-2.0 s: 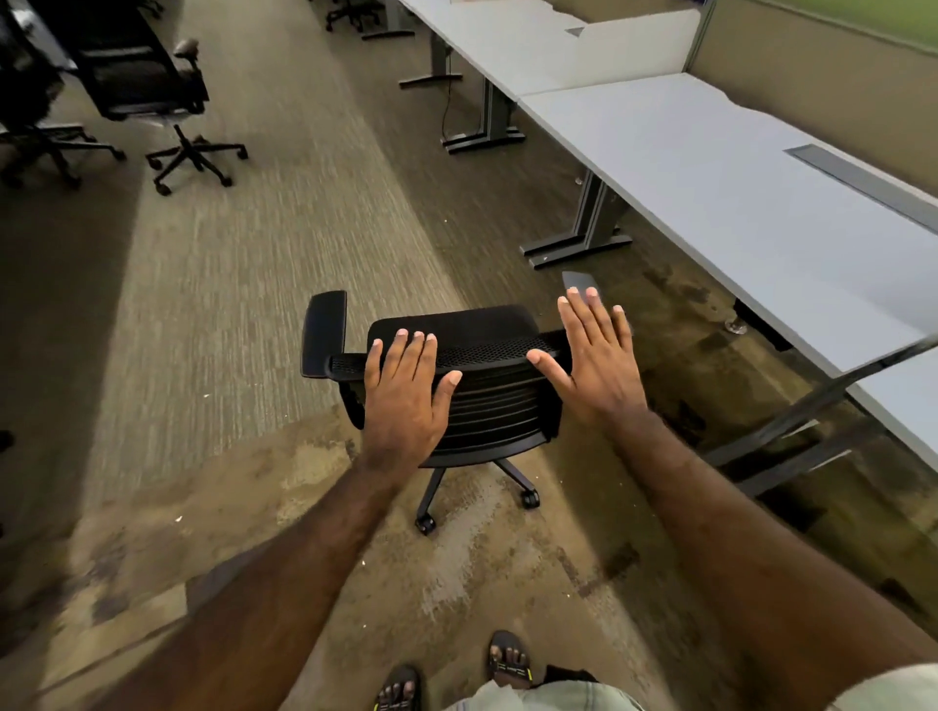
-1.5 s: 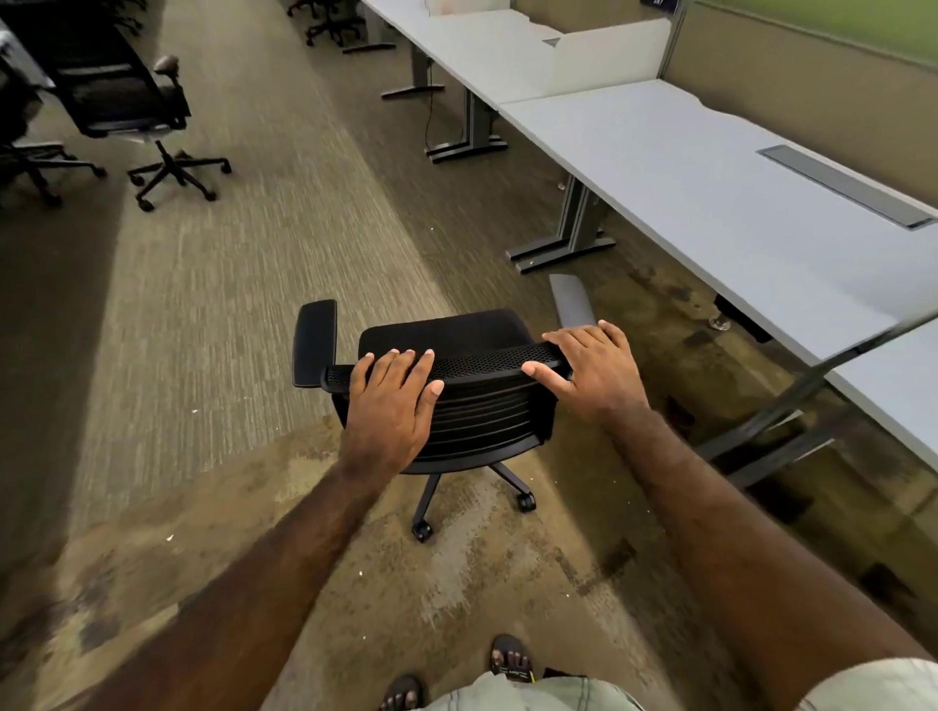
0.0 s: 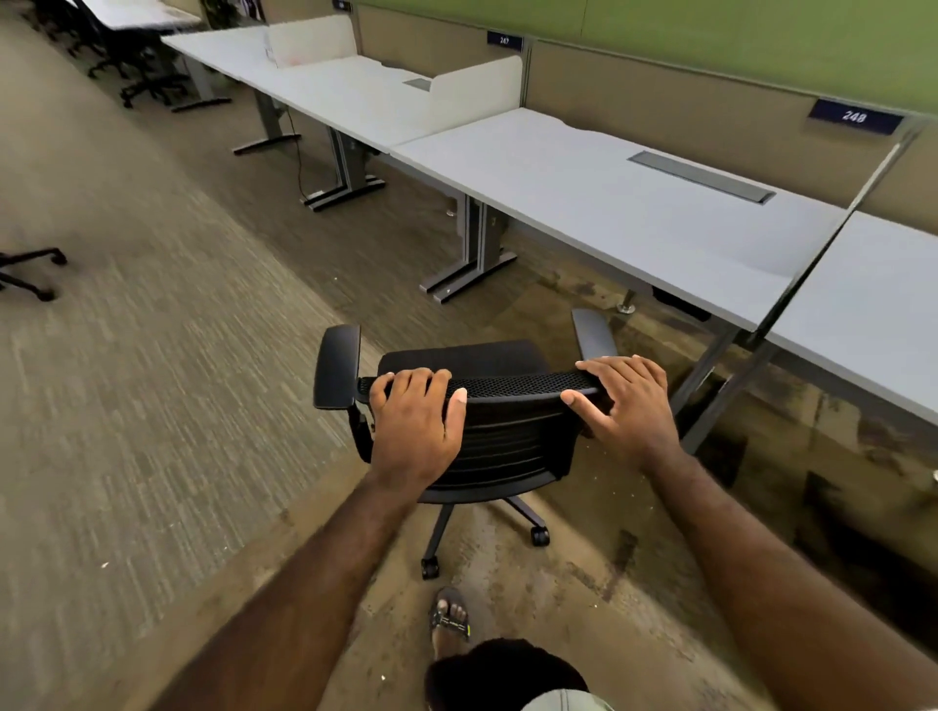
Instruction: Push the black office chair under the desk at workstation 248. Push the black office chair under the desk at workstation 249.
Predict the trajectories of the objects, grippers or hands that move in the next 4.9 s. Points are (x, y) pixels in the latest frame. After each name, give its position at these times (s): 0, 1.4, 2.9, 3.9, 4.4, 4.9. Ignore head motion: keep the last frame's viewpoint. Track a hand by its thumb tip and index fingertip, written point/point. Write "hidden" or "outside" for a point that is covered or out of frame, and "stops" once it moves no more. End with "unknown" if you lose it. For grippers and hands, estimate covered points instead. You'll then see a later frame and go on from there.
black mesh-back office chair: (481, 422) (472, 222) (462, 206) hidden hidden hidden
left hand: (451, 391)/(439, 377) (465, 204)/(459, 196) (558, 302)/(569, 279) outside outside outside
right hand: (570, 387)/(584, 365) (535, 209)/(555, 209) (576, 346)/(629, 351) outside outside unknown

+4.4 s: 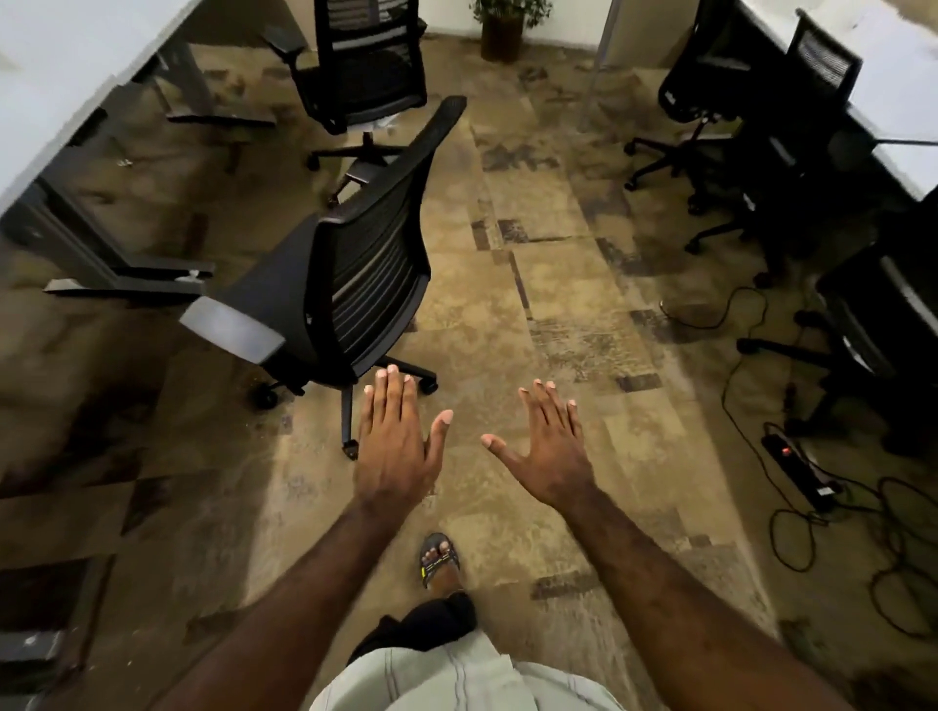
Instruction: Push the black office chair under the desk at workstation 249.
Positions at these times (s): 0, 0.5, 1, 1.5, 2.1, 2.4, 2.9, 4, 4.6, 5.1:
black mesh-back office chair: (344, 279) (344, 279) (344, 279) (360, 274) (355, 287) (351, 299) (329, 311) (208, 337) (141, 355) (89, 358)
left hand: (444, 413)/(403, 374) (456, 278)/(421, 245) (466, 184)/(423, 161) (414, 167)/(364, 168) (397, 191)/(361, 200) (382, 200)/(344, 216) (339, 214)/(305, 228) (124, 245)/(86, 256) (9, 245)/outside outside
right hand: (488, 433)/(526, 386) (480, 298)/(514, 264) (485, 200)/(500, 166) (466, 123)/(465, 86) (447, 128)/(426, 115) (434, 143)/(414, 119) (401, 154)/(380, 128) (224, 164)/(211, 150) (125, 166)/(108, 150) (27, 185)/(13, 159)

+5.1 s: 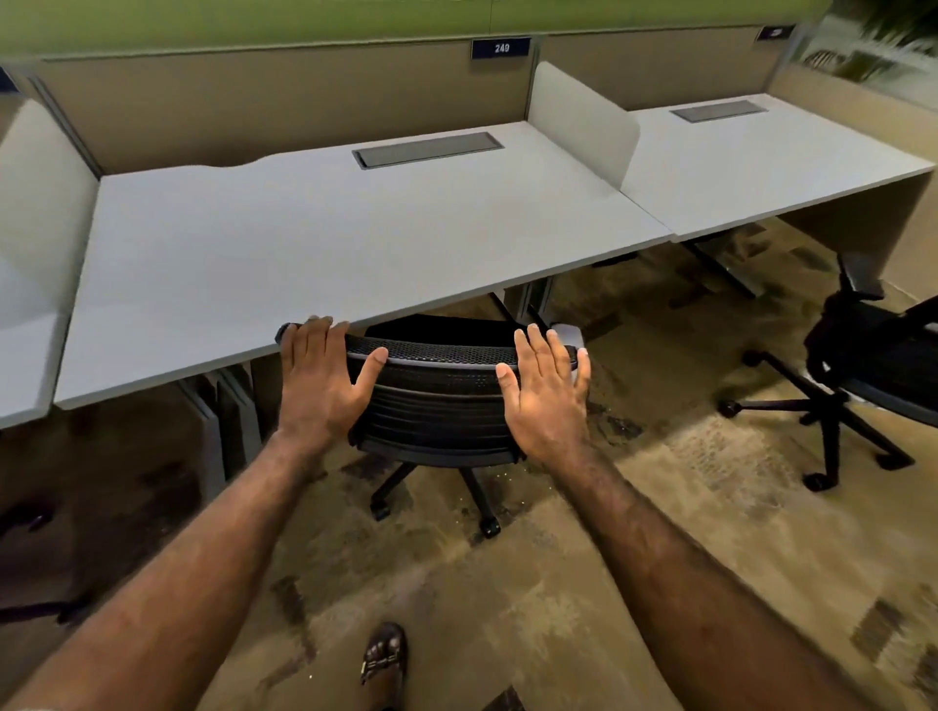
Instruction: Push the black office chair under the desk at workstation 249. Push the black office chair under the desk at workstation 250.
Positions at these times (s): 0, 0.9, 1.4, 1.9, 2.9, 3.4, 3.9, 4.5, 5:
black mesh-back office chair: (437, 393) (444, 384) (552, 353) stops
black mesh-back office chair: (887, 344) (887, 344) (887, 344) (887, 344) (887, 344) (887, 344) (887, 344) (887, 344) (908, 364)
left hand: (375, 351)/(338, 333) (378, 338)/(349, 313) (566, 450)/(539, 386) (850, 629)/(813, 537) outside outside outside outside outside
right hand: (507, 364)/(525, 329) (481, 366)/(516, 321) (605, 478)/(647, 441) (887, 679)/outside outside outside outside outside outside

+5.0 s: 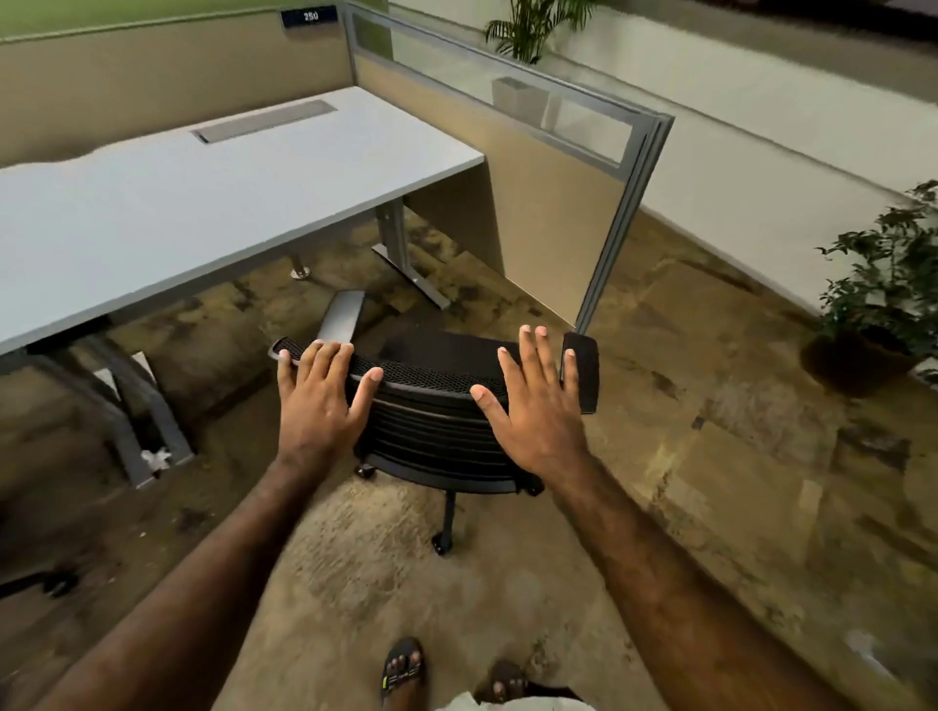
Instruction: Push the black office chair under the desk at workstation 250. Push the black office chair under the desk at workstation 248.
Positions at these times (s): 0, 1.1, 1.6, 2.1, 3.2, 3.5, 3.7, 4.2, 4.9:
black mesh-back office chair: (440, 410) (438, 424) (398, 400) (370, 361) (320, 318) (318, 317) (315, 318) (323, 301) (323, 301)
left hand: (373, 374)/(344, 356) (380, 396)/(365, 409) (322, 338)/(308, 348) (278, 302)/(273, 284) (232, 227)/(196, 206) (232, 222)/(194, 205) (242, 239)/(195, 219) (235, 307)/(183, 303) outside
right hand: (480, 383)/(506, 345) (507, 381)/(519, 335) (430, 336)/(453, 308) (372, 280)/(396, 265) (305, 204)/(330, 201) (305, 200)/(329, 194) (310, 221)/(324, 194) (276, 316)/(262, 273) (43, 517)/(4, 481)

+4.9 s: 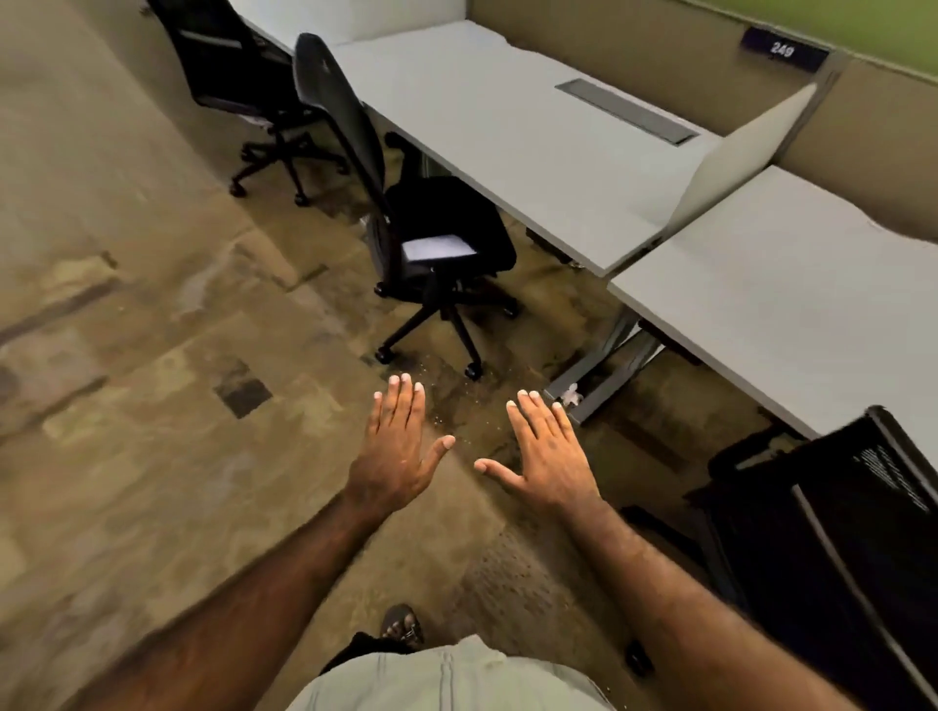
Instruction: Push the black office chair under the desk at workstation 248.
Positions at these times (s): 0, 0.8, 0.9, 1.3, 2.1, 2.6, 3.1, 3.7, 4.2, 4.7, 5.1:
left hand: (448, 438)/(413, 389) (276, 330)/(242, 314) (259, 313)/(224, 301) (186, 237)/(150, 233) (13, 140)/outside outside outside outside outside outside outside
right hand: (477, 458)/(510, 399) (300, 321)/(329, 285) (290, 304)/(318, 272) (229, 228)/(255, 205) (63, 145)/(98, 133) (18, 107)/(57, 103) outside/(35, 62) outside/(46, 30) outside outside outside

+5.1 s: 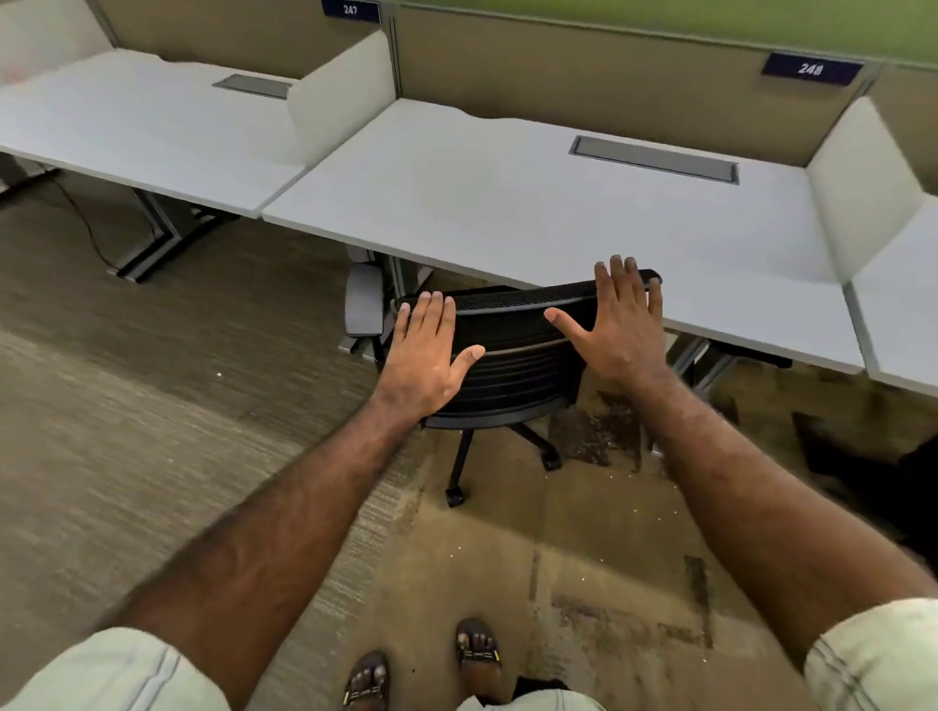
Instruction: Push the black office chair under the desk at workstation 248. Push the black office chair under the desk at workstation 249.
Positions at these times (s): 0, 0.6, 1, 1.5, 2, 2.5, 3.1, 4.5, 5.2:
black mesh-back office chair: (506, 352) (494, 358) (485, 367) (495, 381) (502, 361) (497, 331) (504, 310) (498, 317) (498, 317)
left hand: (476, 345)/(443, 301) (454, 352)/(435, 309) (418, 334)/(419, 302) (436, 351)/(435, 308) (446, 319)/(445, 277) (452, 274)/(446, 237) (475, 260)/(461, 223) (468, 407)/(455, 349) (595, 607)/(605, 524)
right hand: (554, 307)/(605, 264) (549, 328)/(596, 307) (540, 341)/(575, 330) (545, 356)/(584, 346) (554, 330)/(583, 309) (524, 295)/(570, 273) (522, 297)/(583, 255) (536, 445)/(600, 426) outside

